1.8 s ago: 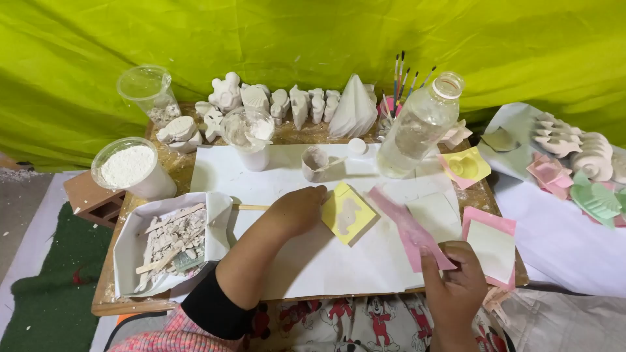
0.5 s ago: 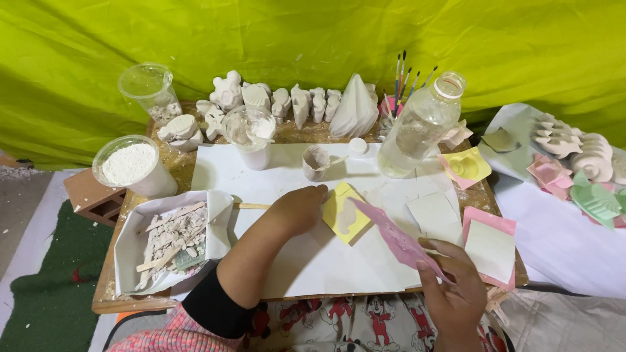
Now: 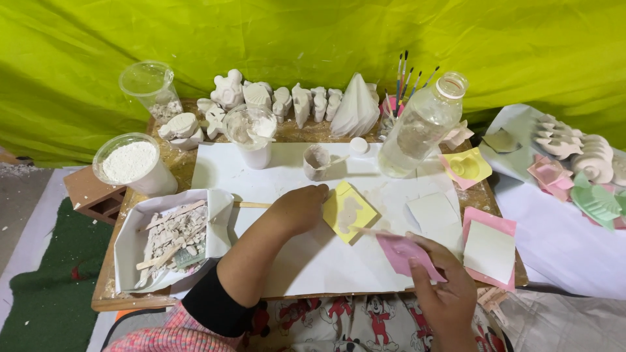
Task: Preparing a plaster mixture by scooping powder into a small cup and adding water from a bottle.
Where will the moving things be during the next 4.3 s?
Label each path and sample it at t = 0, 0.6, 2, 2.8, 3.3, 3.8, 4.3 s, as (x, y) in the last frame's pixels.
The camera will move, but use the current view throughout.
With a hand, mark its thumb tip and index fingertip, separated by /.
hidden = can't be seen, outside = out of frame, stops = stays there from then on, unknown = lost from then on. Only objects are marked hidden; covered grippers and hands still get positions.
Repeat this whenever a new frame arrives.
pink paper sheet: (403, 252) (384, 238) (371, 272) (406, 234) (416, 230) (408, 244) (397, 253)
right hand: (414, 260)/(415, 241) (395, 276)/(396, 283) (393, 276)/(395, 277) (422, 256)/(432, 258) (434, 249)/(445, 249) (418, 254)/(429, 251) (412, 262)/(420, 260)

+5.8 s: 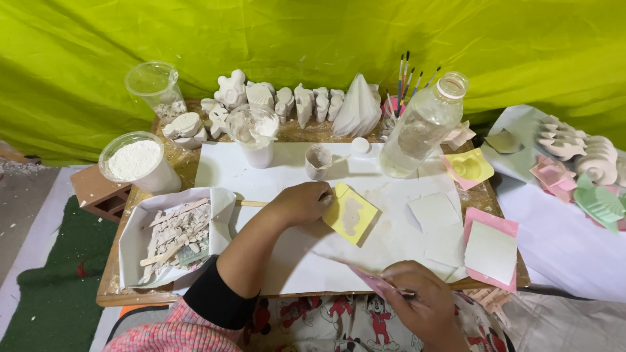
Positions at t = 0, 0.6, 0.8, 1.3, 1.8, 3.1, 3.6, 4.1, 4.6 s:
pink paper sheet: (374, 281) (392, 267) (412, 230) (391, 239) (363, 262) (394, 230) (364, 256) (361, 262) (361, 268)
left hand: (328, 198)/(325, 206) (339, 196)/(339, 195) (336, 201)/(337, 198) (333, 197)/(332, 193) (335, 199)/(338, 192) (331, 197)/(340, 188) stops
right hand: (381, 284)/(386, 281) (412, 266)/(419, 262) (437, 250)/(442, 251) (412, 269)/(418, 256) (399, 290)/(394, 279) (417, 263)/(423, 247) (395, 283)/(394, 266) (394, 287)/(394, 267) (398, 291)/(390, 274)

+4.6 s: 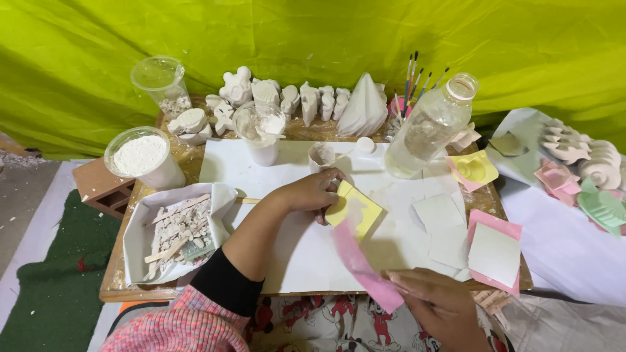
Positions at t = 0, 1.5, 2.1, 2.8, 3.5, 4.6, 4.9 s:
pink paper sheet: (364, 269) (362, 282) (376, 267) (417, 231) (371, 248) (362, 261) (417, 230)
right hand: (401, 293)/(394, 275) (394, 295)/(385, 278) (407, 274)/(407, 256) (440, 255)/(445, 239) (400, 277)/(397, 259) (395, 285)/(389, 266) (444, 254)/(450, 238)

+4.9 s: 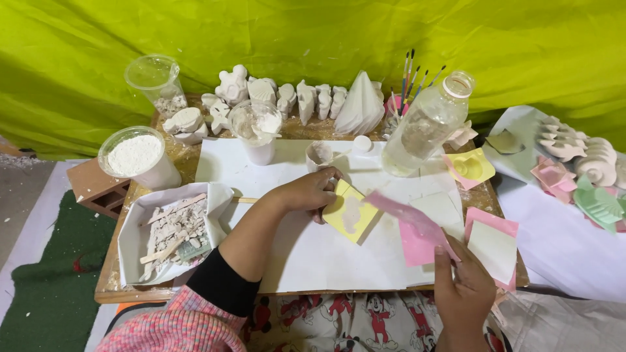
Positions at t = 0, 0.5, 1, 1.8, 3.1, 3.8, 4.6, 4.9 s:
pink paper sheet: (415, 227) (415, 229) (401, 243) (363, 252) (412, 246) (405, 219) (418, 235) (379, 253)
right hand: (442, 251)/(447, 235) (440, 251)/(448, 236) (422, 259)/(425, 242) (393, 282)/(392, 260) (438, 256)/(445, 240) (435, 250)/(440, 232) (439, 247)/(443, 228) (413, 271)/(412, 250)

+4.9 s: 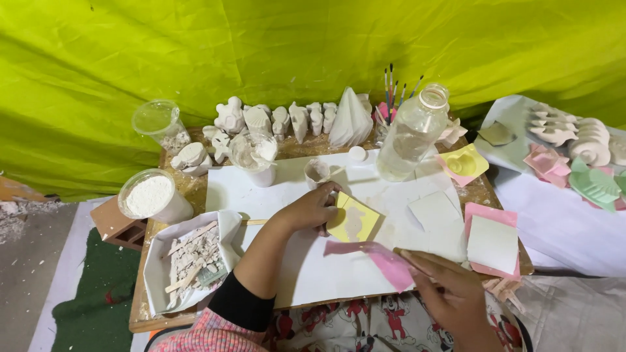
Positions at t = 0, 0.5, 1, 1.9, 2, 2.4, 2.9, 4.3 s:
pink paper sheet: (379, 260) (383, 269) (378, 279) (367, 258) (384, 267) (373, 249) (401, 232) (434, 230)
right hand: (412, 273)/(408, 254) (411, 271)/(405, 257) (400, 283)/(395, 262) (400, 281)/(393, 263) (407, 277)/(403, 257) (404, 277)/(398, 260) (428, 265)/(430, 247) (459, 247)/(462, 234)

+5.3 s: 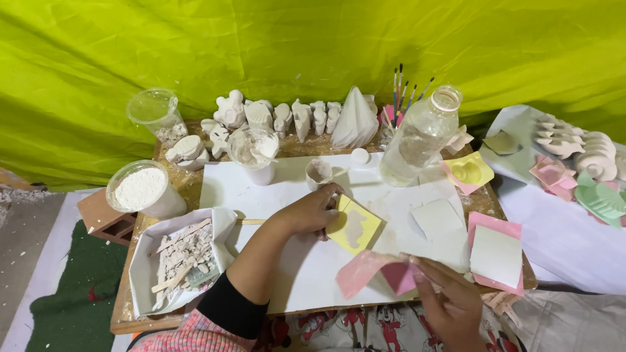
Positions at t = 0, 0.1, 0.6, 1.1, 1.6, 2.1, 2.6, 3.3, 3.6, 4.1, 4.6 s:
pink paper sheet: (379, 271) (423, 250) (416, 250) (413, 251) (401, 259) (401, 254) (419, 242) (381, 264) (367, 273) (380, 287) (393, 262)
right hand: (417, 281)/(418, 263) (446, 261)/(450, 244) (440, 264)/(449, 248) (435, 265)/(442, 249) (429, 271)/(428, 255) (425, 269)/(429, 252) (437, 266)/(446, 251) (417, 277)/(418, 258) (404, 299)/(393, 281) (416, 296)/(400, 280) (424, 275)/(423, 255)

